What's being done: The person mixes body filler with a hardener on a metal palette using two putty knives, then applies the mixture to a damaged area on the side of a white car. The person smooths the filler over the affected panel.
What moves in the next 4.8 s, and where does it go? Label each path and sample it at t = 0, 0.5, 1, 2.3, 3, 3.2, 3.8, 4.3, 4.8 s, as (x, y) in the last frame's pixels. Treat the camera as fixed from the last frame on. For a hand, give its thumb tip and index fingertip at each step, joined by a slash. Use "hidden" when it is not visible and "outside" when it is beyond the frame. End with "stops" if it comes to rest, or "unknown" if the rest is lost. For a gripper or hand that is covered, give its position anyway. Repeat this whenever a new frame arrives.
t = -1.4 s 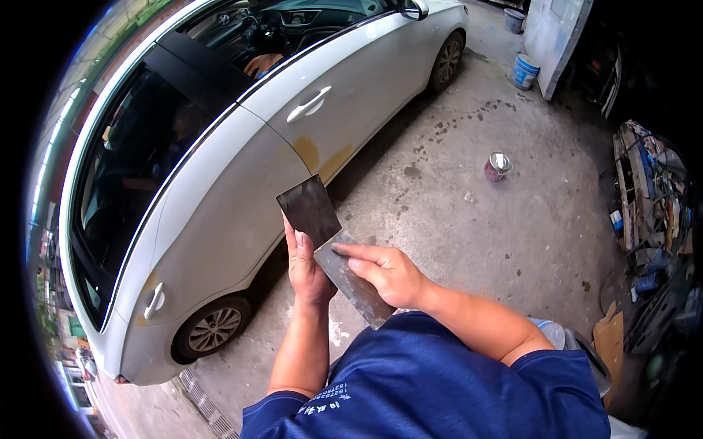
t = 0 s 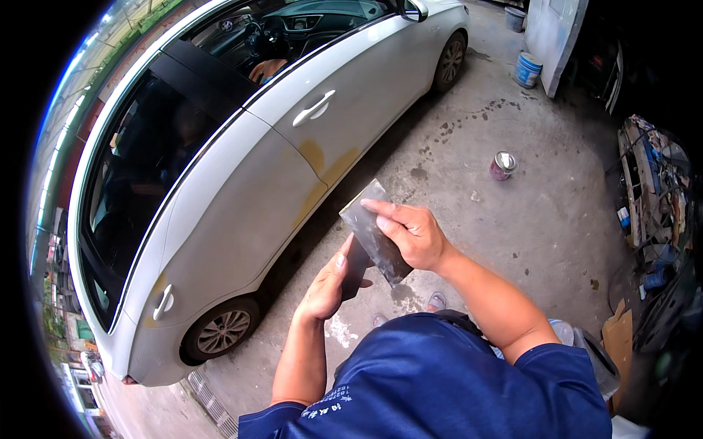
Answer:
clean dark steel putty scraper: (354, 272) (356, 255) (348, 257) (356, 263) (358, 256) (358, 261) (317, 237) (341, 251) (329, 248)
filler-stained steel putty scraper: (378, 234) (373, 250) (373, 248) (400, 203) (381, 199) (396, 194) (397, 237) (387, 228) (364, 256)
left hand: (345, 255)/(361, 237) (341, 250)/(348, 223) (336, 245)/(348, 220) (337, 254)/(369, 244) (342, 242)/(373, 241) (341, 249)/(373, 249) (303, 229)/(313, 226) (338, 250)/(331, 243) (336, 247)/(327, 235)
right hand: (380, 223)/(365, 209) (373, 232)/(356, 217) (376, 227)/(362, 212) (401, 213)/(399, 204) (374, 219)/(388, 209) (393, 197)/(398, 200) (393, 231)/(401, 240) (391, 234)/(394, 201) (390, 261)/(366, 250)

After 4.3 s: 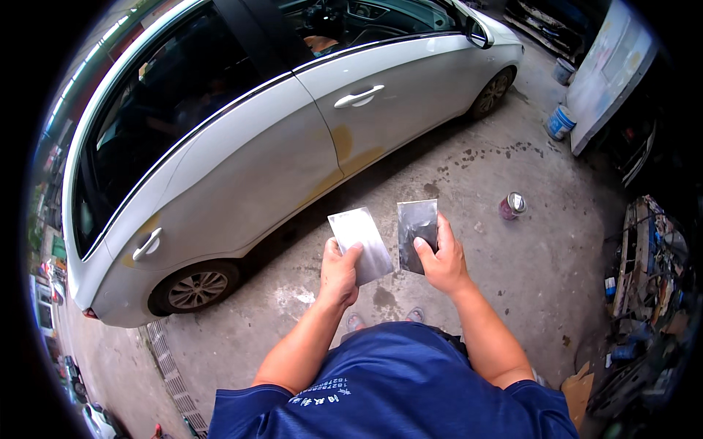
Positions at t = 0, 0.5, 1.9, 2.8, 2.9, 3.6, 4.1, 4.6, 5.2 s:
clean dark steel putty scraper: (361, 245) (353, 238) (381, 249) (394, 239) (391, 235) (382, 229) (389, 228) (387, 251) (396, 258)
filler-stained steel putty scraper: (417, 235) (387, 256) (439, 222) (408, 268) (415, 246) (406, 253) (409, 247) (433, 231) (451, 221)
left hand: (360, 242)/(353, 234) (361, 240)/(354, 225) (373, 258)/(368, 246) (391, 244)/(389, 232) (391, 239)/(387, 226) (385, 235)/(379, 223) (388, 235)/(383, 223) (390, 245)/(382, 230) (396, 253)/(396, 234)
right hand: (420, 242)/(430, 212) (410, 268)/(392, 251) (444, 209)/(438, 215) (405, 264)/(401, 244) (414, 257)/(414, 229) (411, 271)/(411, 234) (415, 264)/(414, 226) (428, 249)/(431, 220) (457, 211)/(451, 200)

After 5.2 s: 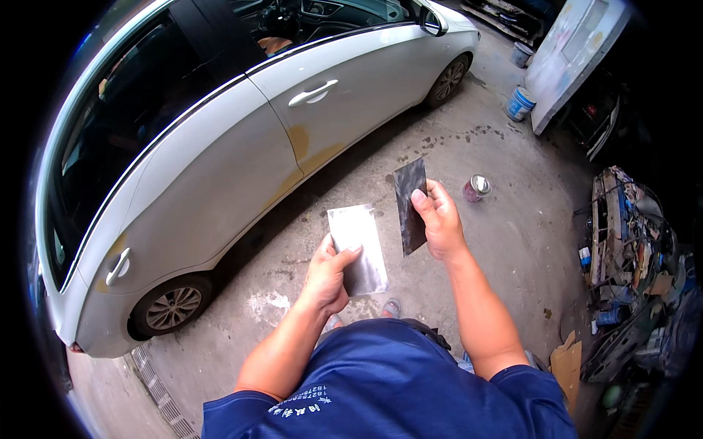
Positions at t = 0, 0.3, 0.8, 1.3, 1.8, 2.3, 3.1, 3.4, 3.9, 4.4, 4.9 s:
clean dark steel putty scraper: (358, 249) (360, 247) (353, 234) (348, 236) (334, 238) (370, 231) (364, 263) (365, 268) (339, 249) (355, 278) (356, 282)
filler-stained steel putty scraper: (411, 206) (394, 243) (419, 241) (406, 246) (400, 238) (378, 280) (405, 214) (387, 222) (381, 256) (388, 284) (387, 268)
left hand: (358, 244)/(356, 225) (364, 242)/(361, 223) (360, 234)/(352, 212) (348, 235)/(350, 226) (325, 229)/(334, 228) (364, 230)/(361, 228) (368, 245)/(365, 253) (371, 250)/(364, 257) (336, 227)/(333, 240) (358, 244)/(357, 232) (364, 251)/(363, 251)
right hand: (415, 195)/(408, 185) (396, 232)/(383, 218) (413, 234)/(412, 232) (406, 234)/(412, 231) (402, 229)/(405, 219) (374, 265)/(385, 268) (410, 218)/(409, 227) (390, 227)/(391, 230) (383, 248)/(390, 253) (379, 277)/(377, 269) (384, 265)/(385, 262)

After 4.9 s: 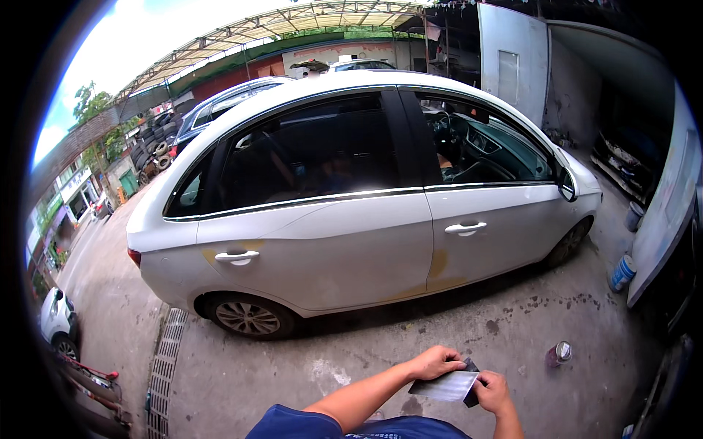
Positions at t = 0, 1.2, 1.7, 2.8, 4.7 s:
clean dark steel putty scraper: (445, 385) (443, 359) (464, 370) (471, 348) (476, 322)
filler-stained steel putty scraper: (472, 384) (497, 382) (489, 375) (490, 364) (493, 351)
left hand: (464, 365)/(461, 366) (452, 344)/(448, 349) (468, 370)/(468, 358) (476, 349)/(476, 337) (481, 325)/(481, 311)
right hand: (472, 382)/(473, 380) (510, 376)/(492, 366) (479, 381)/(482, 367) (484, 369)/(498, 345) (493, 356)/(504, 328)

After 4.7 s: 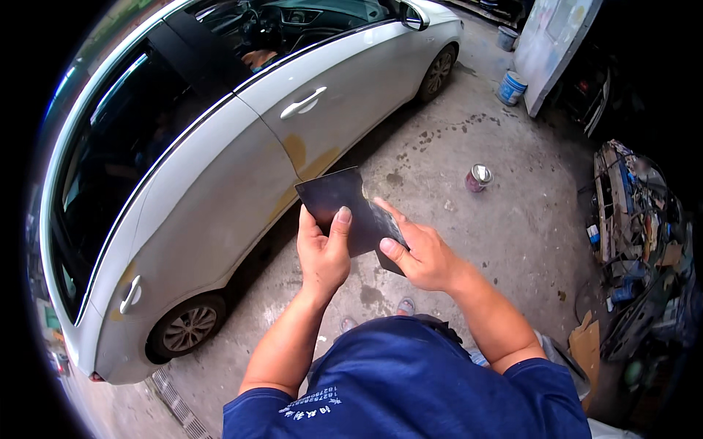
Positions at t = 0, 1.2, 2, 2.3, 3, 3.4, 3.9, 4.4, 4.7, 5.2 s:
clean dark steel putty scraper: (339, 210) (339, 207) (361, 216) (408, 225) (411, 212) (420, 164) (451, 140) (478, 142) (492, 149) (481, 145)
filler-stained steel putty scraper: (386, 234) (413, 230) (419, 233) (427, 264) (460, 222) (438, 177) (464, 145) (512, 140) (510, 148) (504, 127)
left hand: (348, 211)/(339, 192) (341, 207)/(334, 195) (360, 205)/(364, 199) (407, 223)/(402, 218) (413, 195)/(421, 194) (412, 149)/(432, 160) (447, 126)/(459, 140) (477, 123)/(475, 130) (496, 129)/(490, 134) (487, 128)/(483, 136)
right hand: (389, 240)/(384, 197) (409, 224)/(406, 214) (426, 229)/(418, 224) (417, 253)/(422, 253) (467, 217)/(463, 191) (442, 193)/(434, 168) (465, 147)/(462, 135) (514, 148)/(510, 132) (512, 158)/(505, 138) (507, 139)/(504, 119)

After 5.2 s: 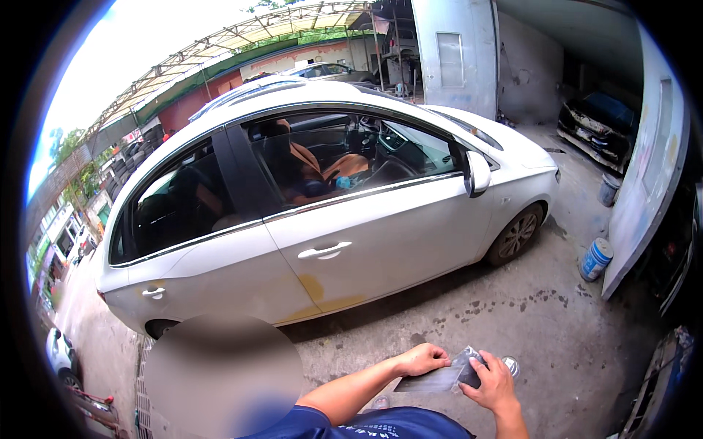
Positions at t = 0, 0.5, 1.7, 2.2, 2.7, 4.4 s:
clean dark steel putty scraper: (429, 379) (426, 370) (449, 366) (470, 366) (470, 378) (455, 354)
filler-stained steel putty scraper: (470, 370) (485, 368) (459, 377) (491, 395) (481, 392) (475, 355)
left hand: (449, 363)/(445, 368) (436, 344)/(431, 354) (450, 363)/(449, 353) (472, 365)/(473, 353) (471, 377)/(474, 371) (455, 337)/(454, 345)
right hand: (464, 385)/(475, 361) (501, 361)/(483, 355) (467, 397)/(459, 380) (490, 397)/(492, 390) (480, 386)/(483, 392) (474, 354)/(477, 348)

